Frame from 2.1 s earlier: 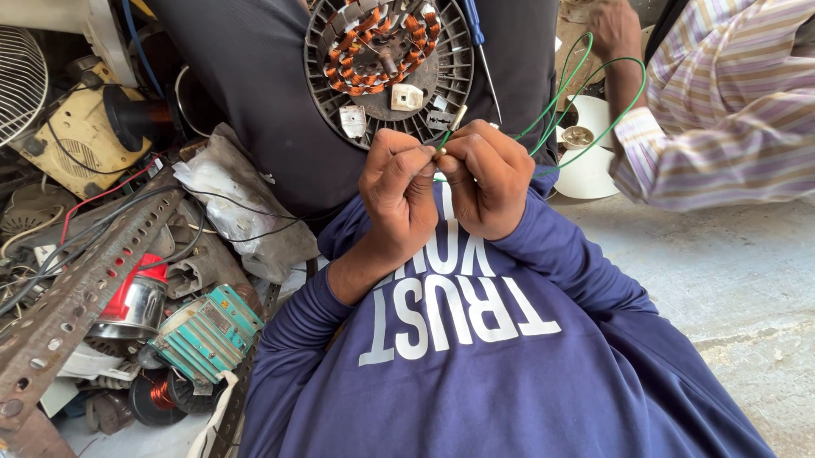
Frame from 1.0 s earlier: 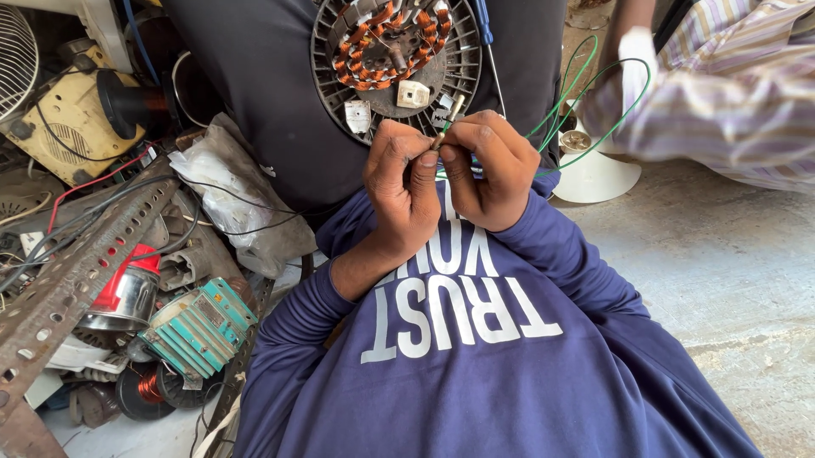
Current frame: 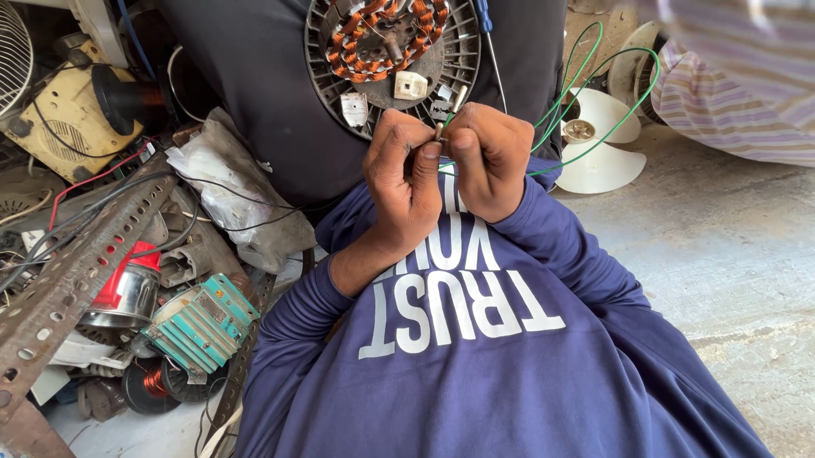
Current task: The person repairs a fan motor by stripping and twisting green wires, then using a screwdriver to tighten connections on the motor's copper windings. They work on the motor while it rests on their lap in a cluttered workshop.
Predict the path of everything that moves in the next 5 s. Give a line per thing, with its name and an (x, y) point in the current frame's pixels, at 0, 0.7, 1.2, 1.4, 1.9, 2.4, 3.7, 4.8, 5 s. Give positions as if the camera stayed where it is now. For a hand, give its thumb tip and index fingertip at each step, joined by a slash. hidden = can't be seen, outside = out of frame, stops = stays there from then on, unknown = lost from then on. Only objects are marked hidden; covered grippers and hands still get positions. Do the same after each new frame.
right hand: (454, 125)/(453, 144) (448, 132)/(456, 132) (445, 129)/(454, 138) (467, 134)/(452, 139) (440, 145)/(449, 135) (439, 143)/(448, 139) (444, 141)/(456, 131) (444, 139)/(451, 130) (446, 126)/(453, 123)

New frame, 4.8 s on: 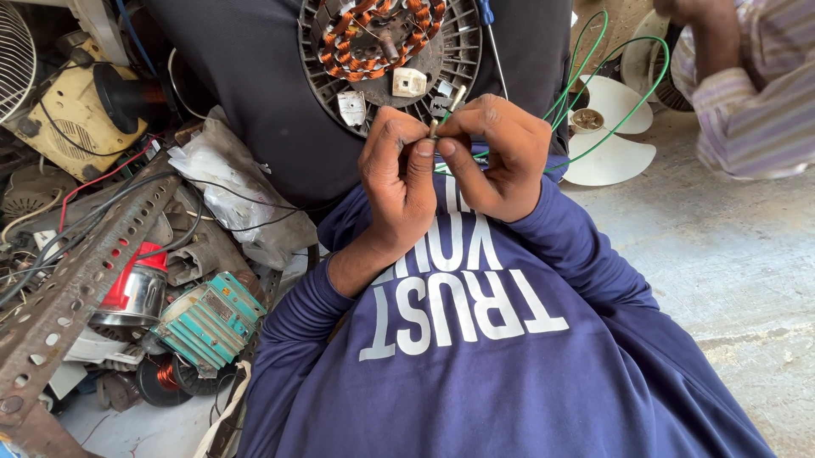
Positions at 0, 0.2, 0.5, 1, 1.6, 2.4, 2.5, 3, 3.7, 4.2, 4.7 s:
green wires with brass pin ends: (560, 107) (556, 106) (556, 107) (563, 108) (564, 87) outside outside outside outside outside outside
left hand: (427, 133)/(426, 145) (432, 139)/(433, 144) (433, 138)/(434, 142) (424, 127)/(425, 143) (414, 145)/(417, 157) unknown
right hand: (441, 140)/(449, 131) (444, 125)/(451, 122) (442, 130)/(450, 134) (447, 133)/(447, 133) (429, 150)/(425, 134) unknown

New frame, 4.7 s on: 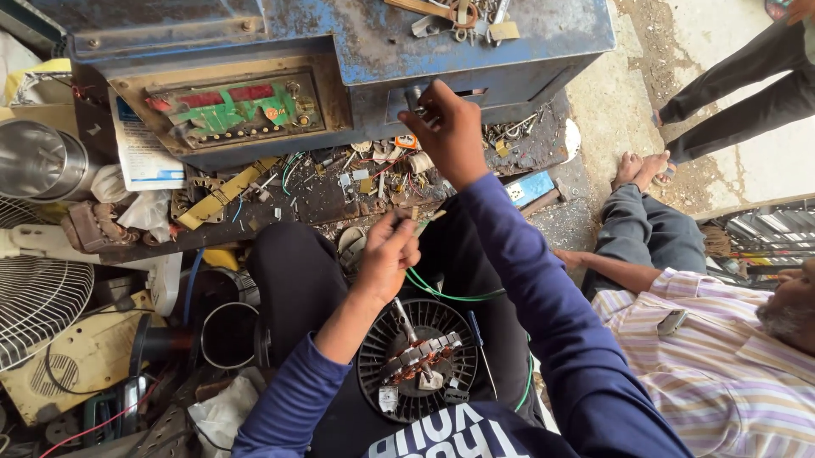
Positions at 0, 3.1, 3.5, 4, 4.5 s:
green wires with brass pin ends: (452, 296) (480, 279) (474, 278) (472, 275) (471, 294)
blue metal cabinet door: (461, 99) (603, 146) stops
left hand: (410, 223)/(411, 221) (381, 223)/(382, 217) (380, 221)/(380, 212) (378, 217)/(378, 208) (380, 225)/(382, 220)
right hand: (402, 115)/(426, 108) (399, 90)/(393, 87) (399, 90)/(392, 87) (391, 95)/(389, 90) unknown

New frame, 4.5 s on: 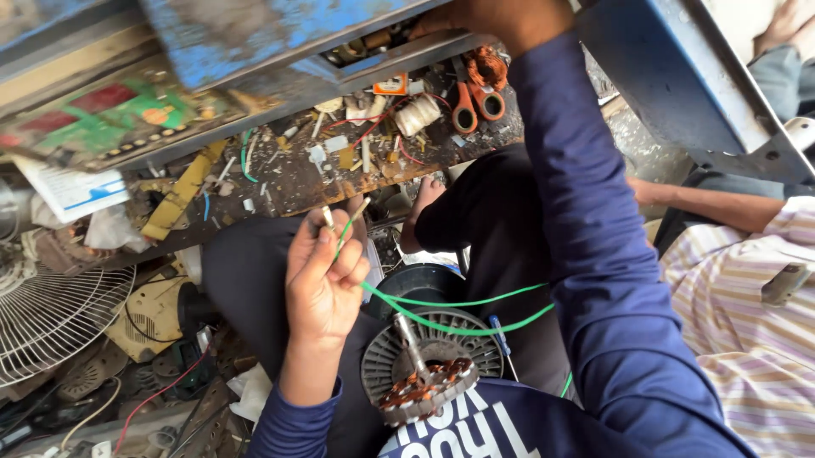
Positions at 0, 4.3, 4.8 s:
green wires with brass pin ends: (446, 316) (415, 303) (414, 308)
left hand: (328, 234)/(330, 226) (310, 212)/(314, 215) (306, 215)/(309, 218)

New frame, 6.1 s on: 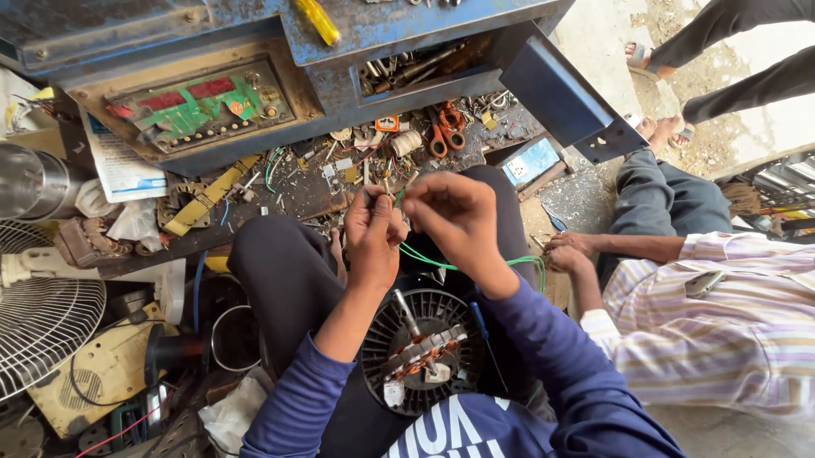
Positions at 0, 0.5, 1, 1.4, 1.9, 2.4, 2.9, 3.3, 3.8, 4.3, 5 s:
green wires with brass pin ends: (439, 263) (413, 256) (410, 254) (409, 246) (415, 248) (421, 247) (413, 235) (412, 245) (423, 257) (398, 268) (383, 266)
yellow-handled screwdriver: (316, 19) (316, 19) hidden hidden hidden hidden hidden hidden hidden hidden (351, 242)
left hand: (384, 198)/(386, 198) (371, 206)/(377, 203) (384, 211)/(388, 216) (380, 209)/(388, 210) (372, 203)/(382, 206) (344, 205)/(346, 200) (337, 201)/(340, 200) (328, 204)/(328, 200) (326, 205)/(327, 198) (329, 213)/(334, 213) (348, 229)/(361, 234)
right hand: (410, 207)/(410, 200) (393, 199)/(396, 191) (393, 216)/(399, 202) (388, 213)/(396, 198) (430, 186)/(425, 182) (433, 152)/(436, 147) (420, 130)/(416, 123) (381, 177)/(374, 168) (447, 156)/(446, 134) (372, 90)/(347, 66) (413, 258)/(395, 231)

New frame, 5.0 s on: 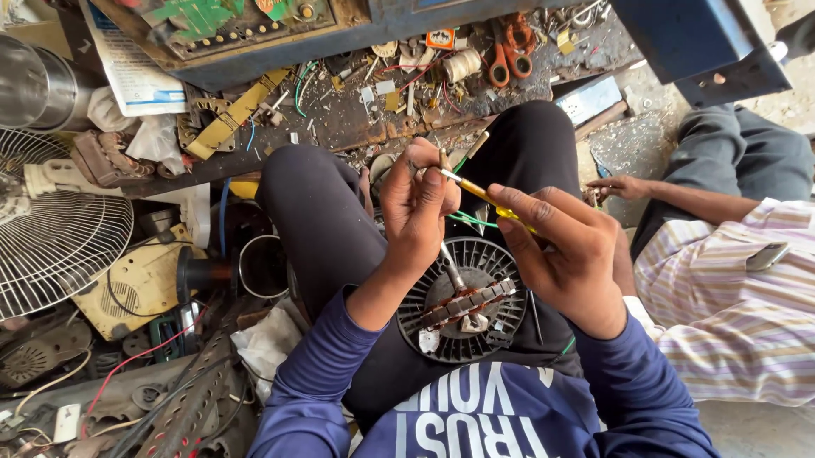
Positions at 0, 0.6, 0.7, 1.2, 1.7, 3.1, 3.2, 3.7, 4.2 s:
green wires with brass pin ends: (469, 220) (471, 211) (473, 210) (473, 215) (473, 212) (468, 208) (465, 204) (449, 200) (450, 200)
yellow-handled screwdriver: (502, 206) (502, 203) (503, 202) (504, 197) (505, 188) (495, 198) (494, 199) (492, 201) (505, 196)
left hand: (437, 172)/(448, 179) (445, 167)/(440, 173) (447, 166)/(442, 174) (441, 166)/(439, 140) (435, 157)/(436, 165) (420, 174)/(430, 175) (419, 174)/(431, 172) (416, 174)/(424, 175) (424, 168)/(425, 172)
right hand: (508, 218)/(498, 185) (515, 215)/(502, 188) (515, 213)/(501, 187) (524, 216)/(493, 188) (527, 219)/(490, 179) (521, 227)/(488, 189) (526, 231)/(487, 190) (531, 233)/(474, 191) (532, 222)/(483, 186)

